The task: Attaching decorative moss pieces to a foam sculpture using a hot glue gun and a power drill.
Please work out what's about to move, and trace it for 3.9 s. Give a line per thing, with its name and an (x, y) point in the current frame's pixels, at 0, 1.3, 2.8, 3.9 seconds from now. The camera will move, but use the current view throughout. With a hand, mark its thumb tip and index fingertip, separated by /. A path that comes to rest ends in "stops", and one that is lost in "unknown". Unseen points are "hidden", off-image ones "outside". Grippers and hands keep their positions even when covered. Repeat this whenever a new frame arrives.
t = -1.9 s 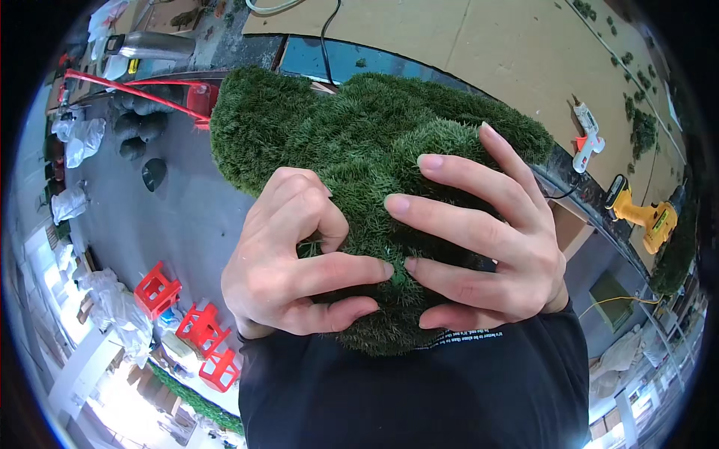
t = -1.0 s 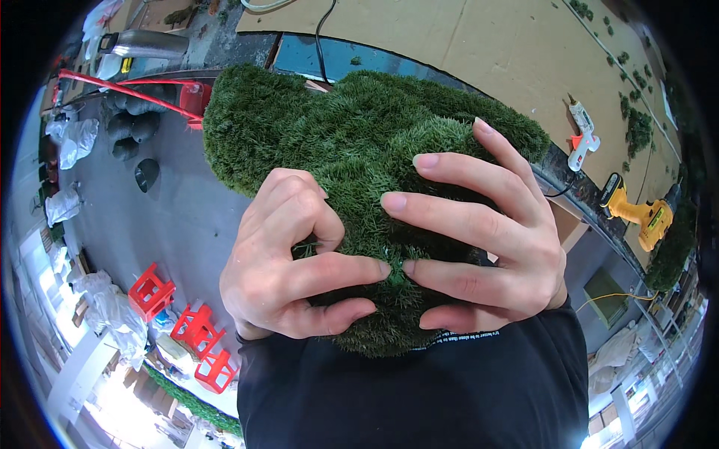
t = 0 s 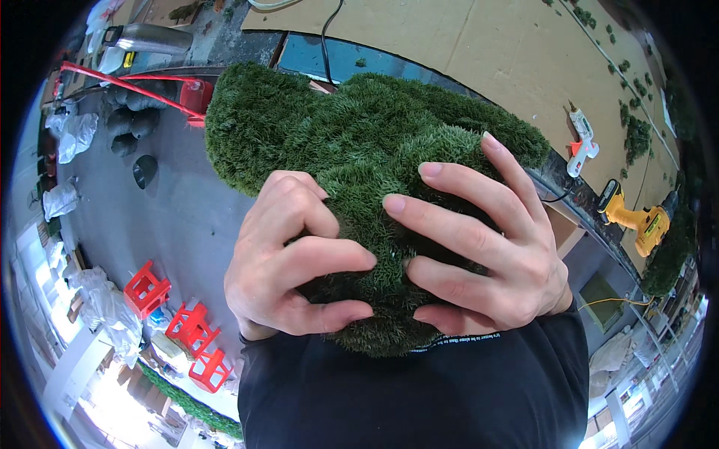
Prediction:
moss-covered bear sculpture: (366, 180) (373, 236) (588, 161) (496, 29)
left hand: (371, 316)/(364, 254) (239, 247)/(239, 229) unknown
right hand: (418, 309)/(437, 258) (377, 194)/(366, 165) (612, 184)/(595, 117) (510, 198)/(497, 213)

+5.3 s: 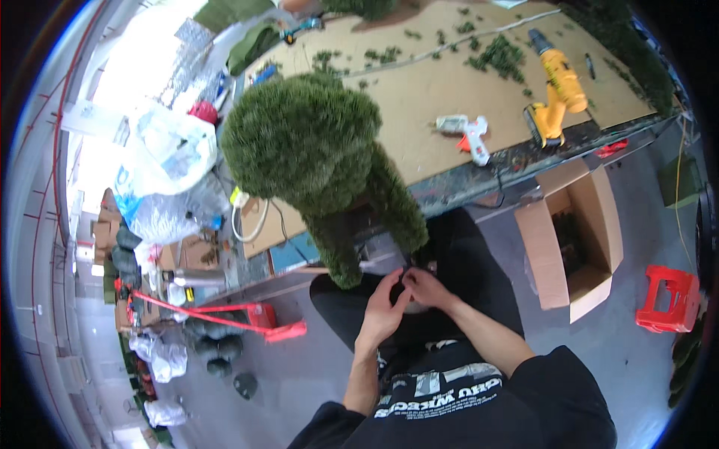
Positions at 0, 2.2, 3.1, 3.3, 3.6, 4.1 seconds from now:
right hand: (403, 279)/(403, 284) (451, 289)/(454, 284) (464, 246)/(464, 238) (448, 244)/(445, 239) (453, 237)/(454, 233) (447, 238)/(448, 238)

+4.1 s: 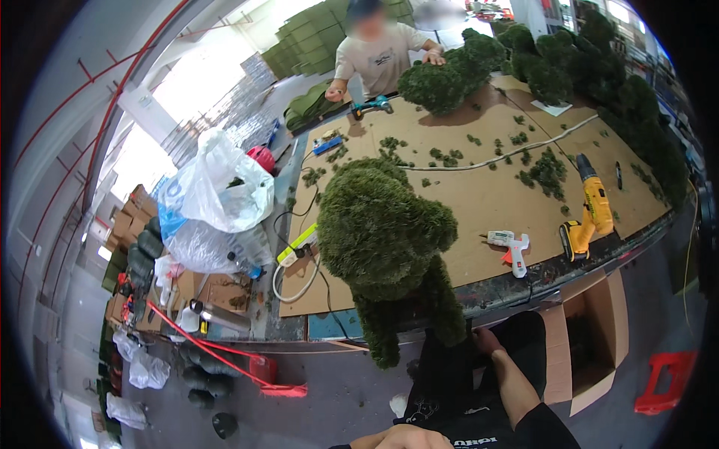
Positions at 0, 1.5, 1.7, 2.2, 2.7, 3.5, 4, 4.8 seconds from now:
left hand: outside outside outside (351, 448)/outside outside outside outside outside

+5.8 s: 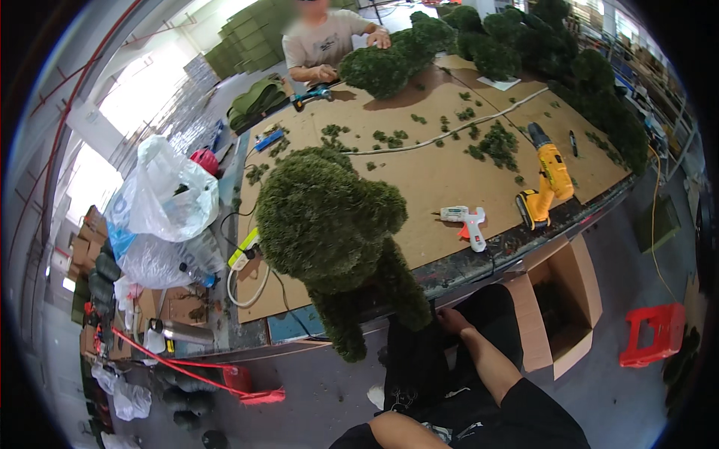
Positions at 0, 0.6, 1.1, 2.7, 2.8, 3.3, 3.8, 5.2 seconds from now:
left hand: outside (474, 396)/(482, 390) (426, 384)/(388, 362) (335, 254)/(340, 246) (335, 254)/(338, 247) (341, 259)/(341, 256) (354, 247)/(349, 248) (318, 247)/(301, 228)

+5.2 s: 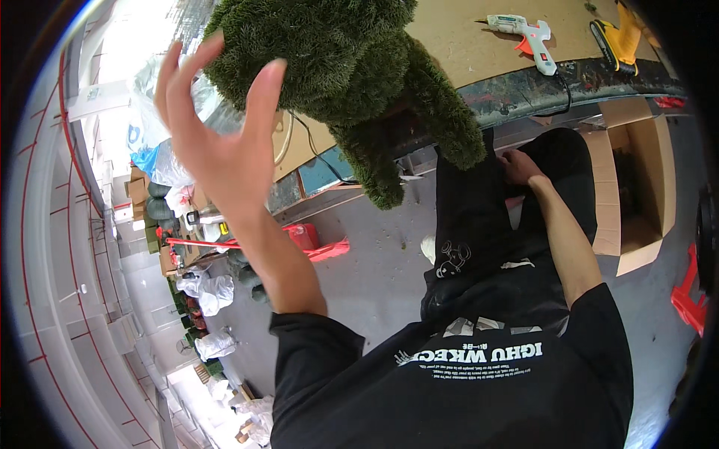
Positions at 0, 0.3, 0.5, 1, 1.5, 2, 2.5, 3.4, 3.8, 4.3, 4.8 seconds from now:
left hand: (268, 62)/(235, 48) (304, 30)/outside (280, 33)/outside (314, 62)/outside (298, 57)/(286, 15) (283, 62)/(236, 3) (291, 49)/outside (291, 47)/outside (298, 44)/outside (294, 69)/(301, 51) (246, 69)/(247, 50)
right hand: (499, 159)/(503, 161) (505, 160)/(509, 164) (502, 160)/(506, 165) (501, 158)/(504, 164) (501, 156)/(505, 163) (507, 162)/(507, 171) (356, 110)/(336, 87) (335, 52)/(367, 56) (332, 42)/(364, 61) (331, 41)/(364, 57) (484, 57)/(479, 78)

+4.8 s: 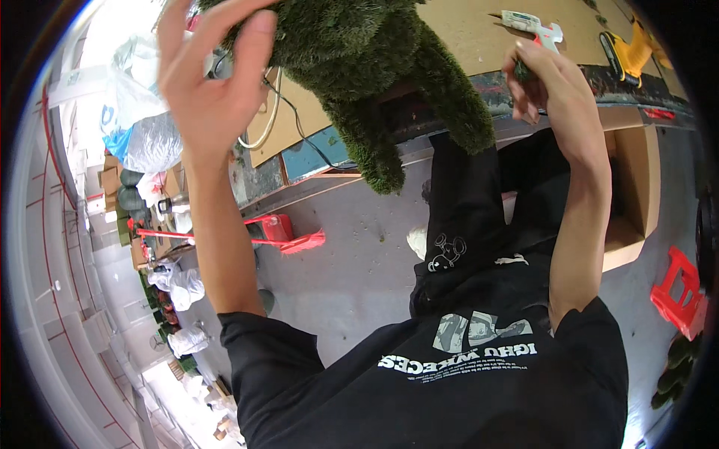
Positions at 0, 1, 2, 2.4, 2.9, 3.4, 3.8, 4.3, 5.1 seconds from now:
moss-covered bear sculpture: (348, 56) (348, 56) (334, 3) (329, 6) (325, 11) (334, 6) (340, 10) (336, 4) (326, 8)
yellow cordless drill: (633, 47) (633, 47) (633, 47) (633, 47) (633, 47) (633, 47) (633, 47) hidden (518, 59)
small moss tuft: (524, 73) (354, 166) (213, 56) (225, 64) (229, 73) (245, 71) hidden hidden hidden
left hand: (252, 18)/outside (345, 176)/(353, 151) (293, 8)/(222, 36) (293, 15)/(229, 44) (301, 22)/(233, 52) (302, 21)/(240, 61) (288, 29)/(231, 69) (317, 20)/(241, 55) (331, 19)/(248, 51)
right hand: (512, 46)/(501, 67) (404, 91)/(394, 75) (369, 39)/(348, 15) (359, 9)/(342, 6) (365, 46)/(343, 24) (429, 55)/(395, 18) (643, 115)/(652, 111) unknown

